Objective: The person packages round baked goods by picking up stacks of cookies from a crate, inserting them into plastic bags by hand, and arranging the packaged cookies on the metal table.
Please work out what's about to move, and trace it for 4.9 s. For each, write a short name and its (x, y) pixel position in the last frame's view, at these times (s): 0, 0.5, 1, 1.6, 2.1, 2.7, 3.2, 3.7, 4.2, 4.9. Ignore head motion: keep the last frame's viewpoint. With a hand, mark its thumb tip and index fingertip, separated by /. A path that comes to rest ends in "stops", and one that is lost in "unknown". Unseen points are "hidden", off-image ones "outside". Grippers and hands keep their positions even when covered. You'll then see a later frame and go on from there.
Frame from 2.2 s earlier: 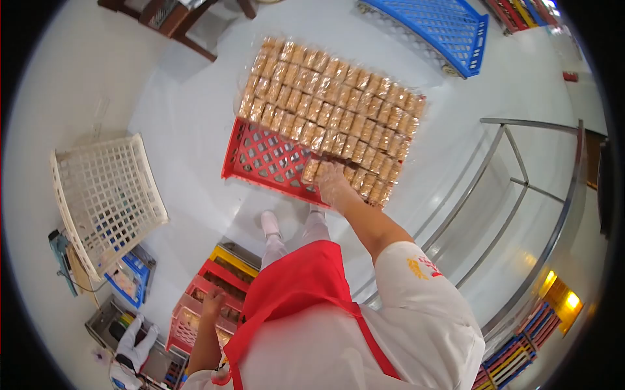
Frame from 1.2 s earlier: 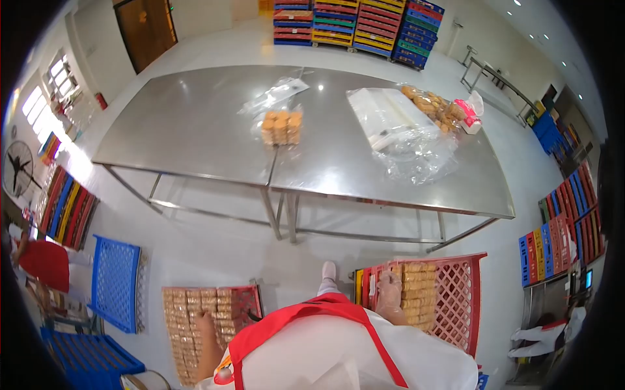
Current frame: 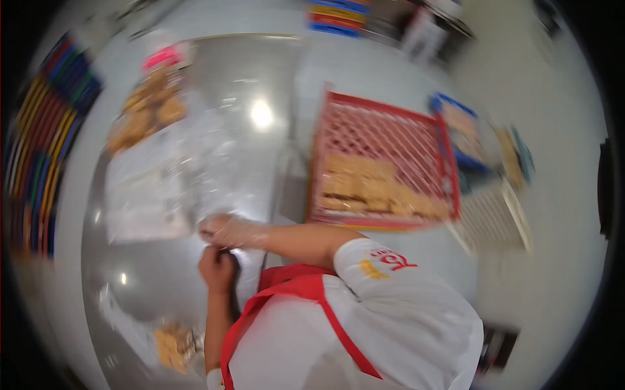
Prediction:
left hand: (225, 251)/(225, 248) (240, 239)/(238, 236) (374, 170)/(359, 161) (374, 164)/(365, 157) (236, 133)/(222, 126) (111, 135)/(98, 147) (134, 115)/(121, 127) (181, 161)/(163, 128) (218, 136)/(208, 107) (359, 160)/(344, 147)
right hand: (210, 239)/(212, 235) (426, 235)/(424, 236) (397, 168)/(398, 165) (397, 165)/(395, 166) (399, 96)/(396, 96) (207, 92)/(210, 95) (225, 91)/(225, 93) (260, 98)/(261, 97) (424, 140)/(421, 141) (380, 161)/(387, 161)

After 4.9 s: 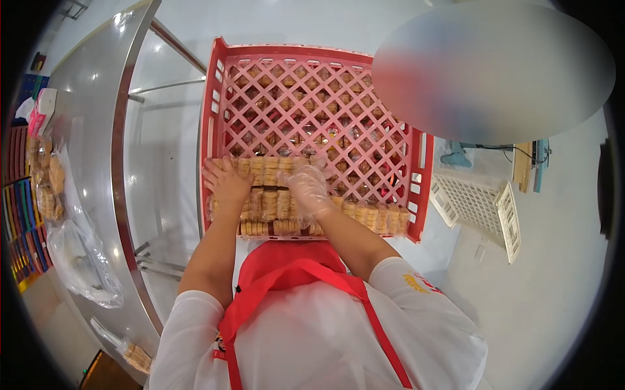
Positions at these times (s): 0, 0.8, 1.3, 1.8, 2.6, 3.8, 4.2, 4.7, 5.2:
row of wrapped cookie packs: (273, 171) (273, 171) (273, 171) (276, 172) (284, 174) outside outside outside outside
left hand: (250, 174)/(224, 158) (282, 172)/(260, 154) (268, 176)/(248, 163) (272, 167)/(248, 166) (253, 160)/(254, 160) outside/(132, 387) outside outside outside
right hand: (282, 175)/(302, 163) (297, 176)/(303, 175) (294, 177)/(299, 179) (295, 173)/(298, 178) (317, 155)/(312, 156) outside/(114, 380) outside unknown

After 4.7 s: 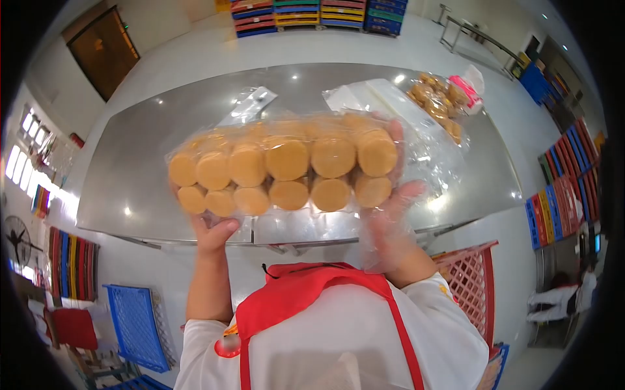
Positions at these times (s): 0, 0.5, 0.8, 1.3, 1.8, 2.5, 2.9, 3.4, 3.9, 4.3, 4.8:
row of wrapped cookie packs: (283, 168) (241, 148) (180, 168) (154, 190) (162, 188) (186, 181) (178, 182) stops
clear pack of cookies: hidden hidden hidden hidden hidden (203, 176) (221, 175) (202, 226) (171, 218) (156, 224) (161, 215)
left hand: (232, 225)/(193, 171) (206, 204)/(155, 158) (153, 224)/(111, 188) (132, 229)/(115, 204) (139, 220)/(134, 195) (156, 201)/(143, 198) (174, 220)/(163, 208) (200, 253)/(196, 201) (186, 251)/(164, 193) (180, 256)/(140, 204) (135, 205)/(165, 192)
right hand: (430, 188)/(386, 115) (365, 126)/(329, 88) (267, 130)/(240, 101) (182, 164)/(180, 141) (168, 179)/(182, 151) (199, 196)/(208, 170) (229, 195)/(231, 193) (209, 194)/(209, 200) (185, 170)/(184, 175) (174, 188)/(175, 192) (174, 194)/(182, 190)

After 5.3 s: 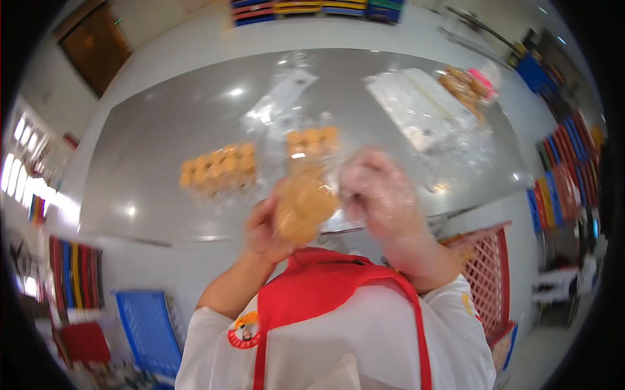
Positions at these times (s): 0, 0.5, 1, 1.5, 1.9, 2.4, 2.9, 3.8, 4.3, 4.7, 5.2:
bunch of three cookie packs: (312, 146) (312, 146) (312, 146) (312, 146) (312, 146) (315, 150) (325, 145) (320, 152) (300, 166) (278, 183) (295, 199)
clear pack of cookies: (305, 205) (412, 187) (503, 121) hidden hidden hidden hidden hidden hidden hidden hidden
left hand: (259, 196)/(293, 181) (398, 162)/(401, 164) (398, 165)/(393, 160) (396, 166)/(394, 161) (302, 157)/(281, 147) (308, 174)/(290, 151) (298, 174)/(269, 136) (331, 195)/(261, 130) (270, 166)/(308, 151) (244, 169)/(290, 145) (239, 179)/(286, 152)
right hand: (352, 168)/(352, 183) (445, 181)/(440, 189) (510, 132)/(510, 134) (496, 128)/(493, 128) (430, 145)/(426, 139) (330, 170)/(330, 137) (341, 167)/(357, 128) (350, 168)/(377, 116) (333, 192)/(307, 164) (374, 155)/(377, 140) (380, 166)/(380, 159)

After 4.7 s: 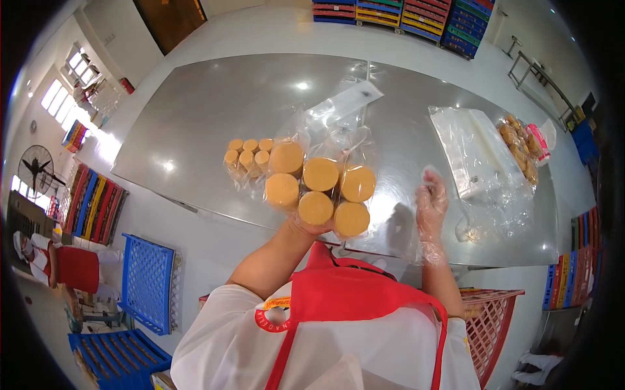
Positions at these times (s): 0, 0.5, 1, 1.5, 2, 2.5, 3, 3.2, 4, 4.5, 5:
bunch of three cookie packs: (320, 189) (331, 210) (353, 209) (385, 181) (415, 148) (409, 147) stops
clear pack of cookies: hidden hidden hidden hidden (295, 156) (295, 155) (317, 189) (339, 234) (338, 218) (356, 219) (388, 203)
left hand: (291, 167)/(342, 156) (284, 175)/(337, 163) (316, 171)/(364, 161) (362, 150)/(395, 147) (414, 137)/(401, 139) (299, 178)/(286, 168) (316, 204)/(315, 191) (338, 235)/(341, 222) (330, 219)/(327, 213) (337, 205)/(332, 200) (379, 222)/(377, 194)
right hand: (419, 188)/(426, 174) (421, 200)/(423, 193) (423, 199)/(424, 192) (433, 183)/(431, 180) (426, 147)/(427, 138) (432, 184)/(429, 183) (426, 196)/(427, 193) (367, 238)/(375, 200) (353, 215)/(354, 212) (372, 203)/(374, 202) (421, 202)/(422, 200)

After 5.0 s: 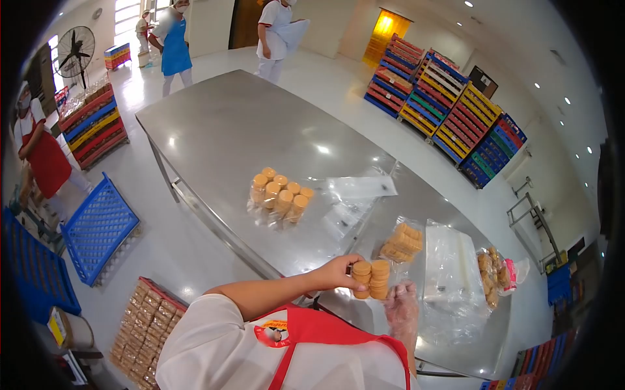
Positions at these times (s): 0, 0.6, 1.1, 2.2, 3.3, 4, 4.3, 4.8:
clear pack of cookies: (371, 279) (438, 292) (457, 308) (389, 317) (416, 280) stops
clear pack of cookies: hidden hidden hidden (307, 208) (307, 208) (311, 195) (327, 214) (399, 304)
left hand: (362, 289)/(368, 269) (442, 302)/(454, 283) (465, 322)/(480, 304) (387, 313)/(387, 301) (340, 282)/(338, 279) (311, 205)/(303, 184) (320, 224)/(326, 206) (391, 311)/(410, 293)
right hand: (400, 286)/(400, 285) (476, 302)/(474, 297) (498, 312)/(494, 306) (426, 319)/(419, 320) (448, 271)/(448, 271) (420, 288)/(416, 293) (419, 291)/(415, 294) (402, 321)/(411, 291)

